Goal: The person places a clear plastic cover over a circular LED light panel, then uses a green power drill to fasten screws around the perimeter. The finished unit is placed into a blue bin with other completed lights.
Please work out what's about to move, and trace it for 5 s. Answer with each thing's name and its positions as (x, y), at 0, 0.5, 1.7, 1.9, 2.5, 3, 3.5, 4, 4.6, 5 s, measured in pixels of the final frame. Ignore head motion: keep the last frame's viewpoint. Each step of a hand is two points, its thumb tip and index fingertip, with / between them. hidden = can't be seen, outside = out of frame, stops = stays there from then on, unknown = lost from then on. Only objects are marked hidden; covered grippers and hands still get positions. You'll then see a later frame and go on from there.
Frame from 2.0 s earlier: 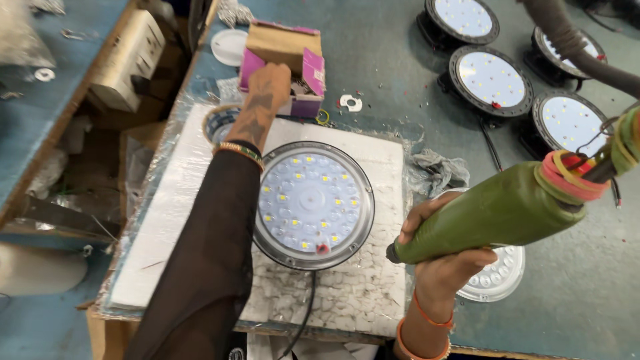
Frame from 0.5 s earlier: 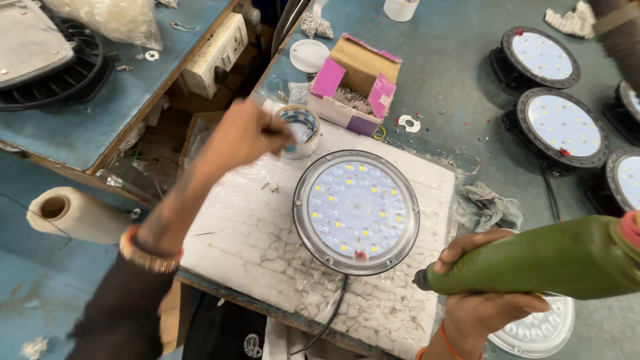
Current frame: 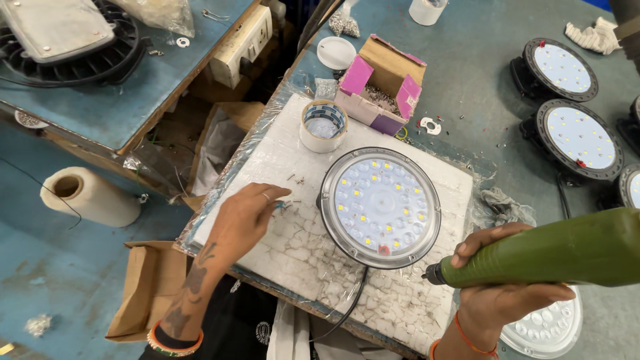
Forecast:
green electric screwdriver: (550, 252) (544, 252) (555, 221) (550, 220) (538, 222) (498, 215) (509, 223) (493, 224) (497, 232) (573, 231)
small metal screw: hidden (270, 216) (367, 268) (367, 269) (360, 252) hidden hidden hidden hidden hidden
left hand: (272, 207)/(286, 192) (268, 217)/(267, 210) (362, 273)/(354, 250) (363, 273)/(356, 249) (365, 274)/(359, 229) (361, 268)/(347, 224) (357, 255)/(369, 233) (358, 246)/(368, 230) (357, 256)/(368, 233) (304, 225)/(314, 210)
right hand: (574, 299)/(502, 242) (569, 305)/(493, 245) (585, 286)/(451, 224) (578, 288)/(448, 223) (548, 280)/(453, 209) (500, 269)/(429, 207) (502, 272)/(431, 208) (496, 261)/(428, 208) (496, 272)/(430, 215) (585, 287)/(492, 227)

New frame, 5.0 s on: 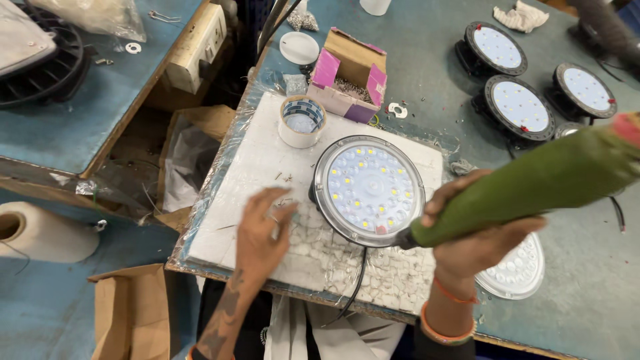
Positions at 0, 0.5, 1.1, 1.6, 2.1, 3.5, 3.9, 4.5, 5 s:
green electric screwdriver: (530, 185) (558, 197) (584, 194) (603, 186) (596, 184) (548, 192) (551, 193) (543, 195) (542, 203)
small metal screw: hidden hidden (375, 247) (402, 252) (401, 252) hidden hidden hidden hidden
left hand: (293, 218)/(302, 202) (286, 196)/(286, 192) (367, 247)/(369, 233) (395, 259)/(402, 238) (392, 257)/(397, 237) (402, 252)/(415, 203) (403, 251)/(415, 202) (388, 244)/(410, 209) (401, 247)/(400, 212)
right hand: (545, 228)/(465, 193) (580, 240)/(497, 202) (610, 241)/(510, 199) outside/(507, 196) (637, 235)/(500, 195) (554, 233)/(479, 188) (552, 236)/(478, 188) (543, 235)/(470, 191) (553, 238)/(477, 195)

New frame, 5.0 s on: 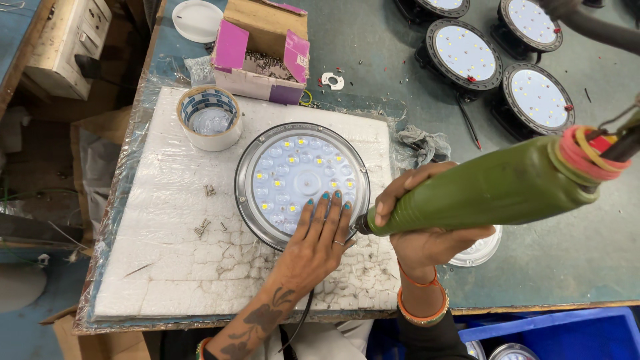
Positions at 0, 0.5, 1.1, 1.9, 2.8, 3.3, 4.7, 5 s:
green electric screwdriver: (485, 190) (481, 184) (490, 188) (475, 181) (478, 191) (474, 195) (486, 169) (500, 140)
left hand: (350, 242)/(343, 205) (351, 241)/(343, 205) (349, 237)/(346, 205) (348, 233)/(348, 204) (346, 233)/(351, 205) (349, 230)/(353, 203) (353, 233)/(352, 204) (288, 213)/(283, 191)
right hand: (499, 237)/(416, 183) (495, 227)/(409, 182) (515, 232)/(422, 182) (511, 215)/(424, 173) (528, 232)/(434, 182) (542, 237)/(433, 186) (520, 206)/(430, 172) (538, 185)/(438, 148)

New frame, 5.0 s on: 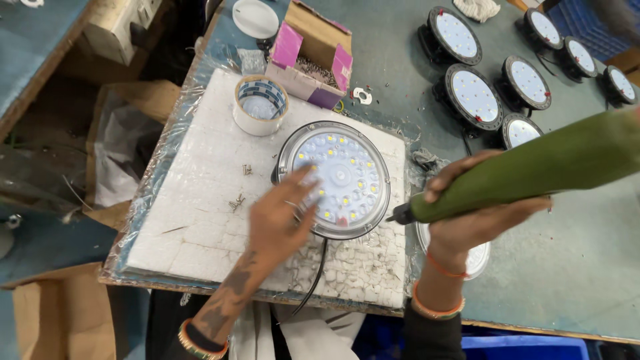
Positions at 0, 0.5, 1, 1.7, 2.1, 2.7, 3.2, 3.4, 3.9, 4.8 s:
green electric screwdriver: (525, 170) (510, 126) (502, 126) (515, 132) (516, 133) (511, 131) (510, 142) (497, 138) (505, 143) (493, 128)
left hand: (316, 204)/(318, 182) (284, 201)/(270, 169) (299, 206)/(275, 167) (300, 202)/(278, 165) (300, 202)/(277, 165) (299, 201)/(276, 163) (299, 204)/(277, 163) (299, 205)/(277, 164) (299, 204)/(279, 162) (296, 206)/(277, 168)
right hand: (554, 208)/(469, 170) (529, 158)/(468, 130) (512, 155)/(457, 130) (523, 156)/(462, 129) (523, 158)/(466, 131) (518, 157)/(462, 129) (519, 162)/(459, 134) (516, 161)/(461, 131) (517, 165)/(459, 135) (510, 152)/(461, 124)

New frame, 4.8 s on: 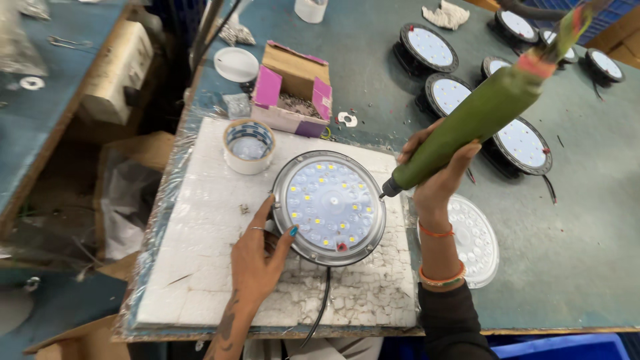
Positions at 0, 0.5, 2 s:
green electric screwdriver: (468, 125) (407, 18) hidden
round LED light with clear cover: (328, 207) (324, 213) outside
right hand: (480, 152)/(433, 130) (370, 188)/(361, 191) outside

